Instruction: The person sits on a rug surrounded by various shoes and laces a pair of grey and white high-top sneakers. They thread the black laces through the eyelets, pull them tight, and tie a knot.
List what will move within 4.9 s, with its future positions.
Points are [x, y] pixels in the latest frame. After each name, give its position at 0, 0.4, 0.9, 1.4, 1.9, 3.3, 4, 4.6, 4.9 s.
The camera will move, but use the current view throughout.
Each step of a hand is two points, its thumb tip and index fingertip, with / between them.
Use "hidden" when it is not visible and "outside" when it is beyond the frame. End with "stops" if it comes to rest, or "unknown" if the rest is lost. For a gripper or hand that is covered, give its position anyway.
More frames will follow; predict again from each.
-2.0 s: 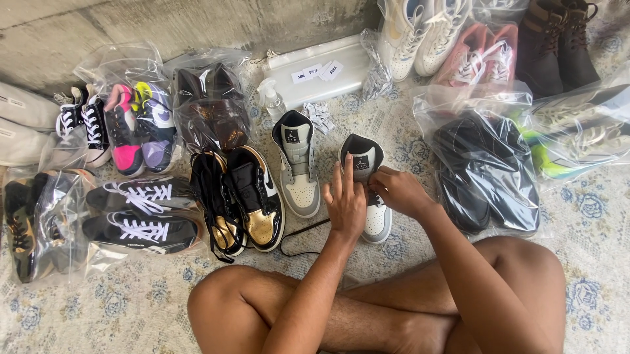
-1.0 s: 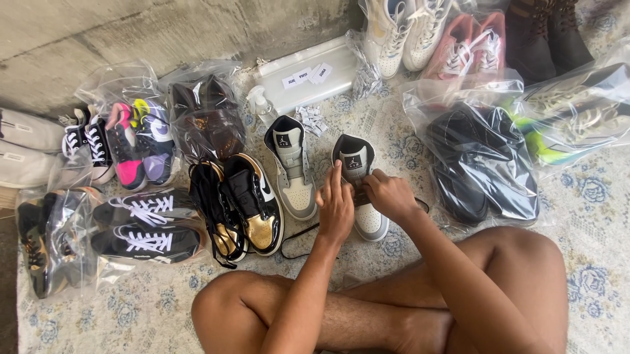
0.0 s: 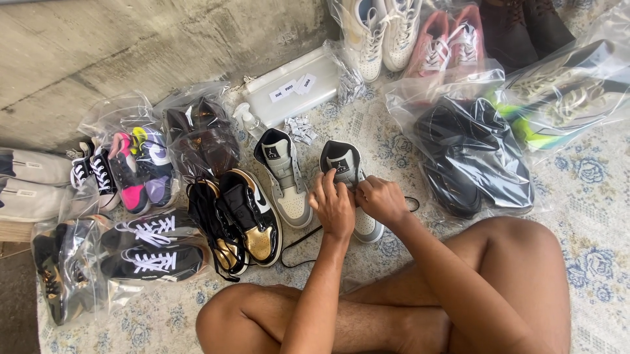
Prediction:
black shoelace: [355, 201] [361, 197] [360, 196] [359, 194] [359, 194] [362, 188] [356, 205] [348, 210] [340, 208]
left hand: [344, 186]/[344, 191] [345, 191]/[342, 189] [348, 189]/[344, 186] [345, 190]/[341, 188] [345, 178]/[336, 168] [357, 177]/[363, 154] [370, 207]/[370, 195] [343, 228]/[347, 208] [326, 226]/[326, 202]
right hand: [359, 191]/[365, 191] [364, 188]/[366, 185] [362, 189]/[362, 192] [370, 172]/[370, 170] [377, 177]/[381, 177] [390, 169]/[400, 170] [413, 146]/[425, 157] [388, 178]/[380, 178] [381, 175]/[372, 181]

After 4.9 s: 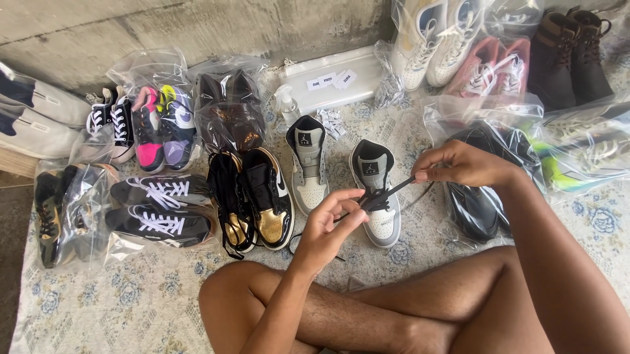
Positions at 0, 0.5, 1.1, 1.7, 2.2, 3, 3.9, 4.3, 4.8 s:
black shoelace: [377, 201] [376, 200] [376, 205] [378, 211] [389, 200] [371, 217] [370, 213] [369, 211] [386, 208]
left hand: [366, 214]/[367, 191] [323, 228]/[327, 218] [341, 249]/[338, 237] [371, 275]/[364, 241] [405, 222]/[397, 199] [360, 267]/[360, 262] [384, 267]/[383, 268] [383, 267]/[381, 253] [382, 196]/[378, 189]
right hand: [421, 176]/[410, 181] [436, 175]/[430, 176] [427, 159]/[430, 163] [478, 153]/[471, 157] [441, 162]/[435, 169] [429, 175]/[421, 177] [407, 188]/[401, 190] [416, 183]/[415, 178] [404, 184]/[406, 181]

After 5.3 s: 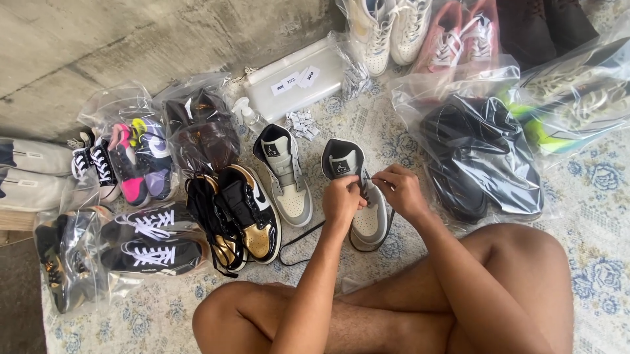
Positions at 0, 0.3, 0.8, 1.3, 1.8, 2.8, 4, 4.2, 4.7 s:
left hand: [355, 189]/[360, 181] [359, 188]/[361, 179] [360, 188]/[362, 182] [358, 189]/[361, 185] [347, 199]/[350, 196] [351, 218]/[347, 214] [341, 226]/[340, 227] [339, 230]/[339, 230] [322, 257]/[319, 257]
right hand: [375, 182]/[373, 179] [373, 180]/[370, 178] [370, 181]/[369, 178] [366, 185]/[368, 177] [365, 188]/[370, 180] [381, 233]/[387, 240] [382, 215]/[386, 223] [387, 209]/[389, 217] [397, 198]/[389, 201]

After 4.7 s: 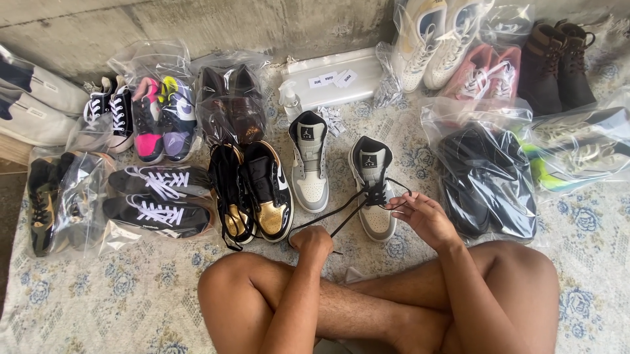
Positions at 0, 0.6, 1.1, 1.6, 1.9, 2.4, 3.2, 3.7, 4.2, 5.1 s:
black shoelace: [366, 201] [373, 197] [370, 196] [362, 201] [356, 203] [334, 209] [323, 219] [322, 218] [370, 193] [366, 194]
left hand: [320, 247]/[317, 247] [368, 205]/[361, 203] [355, 222]/[352, 226] [321, 257]/[319, 257] [306, 260]/[303, 258] [272, 247]/[271, 245] [371, 187]/[362, 182] [369, 185]/[366, 182] [358, 185]/[356, 187] [362, 160]/[362, 152]
right hand: [412, 196]/[404, 197] [405, 195]/[393, 198] [413, 192]/[406, 190] [394, 194]/[384, 185] [397, 189]/[385, 182] [394, 191]/[390, 181] [371, 201]/[383, 195] [370, 204]/[383, 195] [368, 205]/[382, 196] [385, 170]/[391, 153]

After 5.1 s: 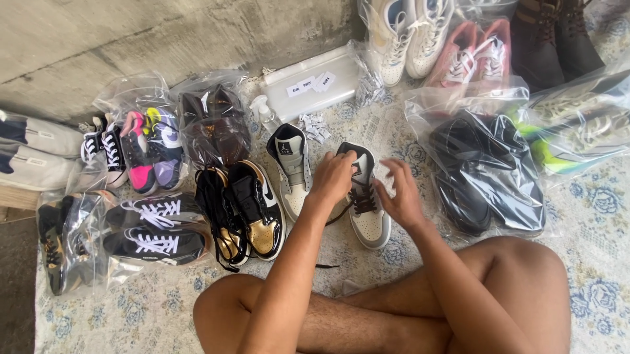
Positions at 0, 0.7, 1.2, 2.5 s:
left hand: [353, 167]/[352, 158] [352, 198]/[335, 187] [404, 225]/[399, 231] [359, 197]/[346, 195]
right hand: [373, 176]/[378, 158] [350, 178]/[353, 167] [347, 173]/[346, 166] [346, 163]/[345, 163]

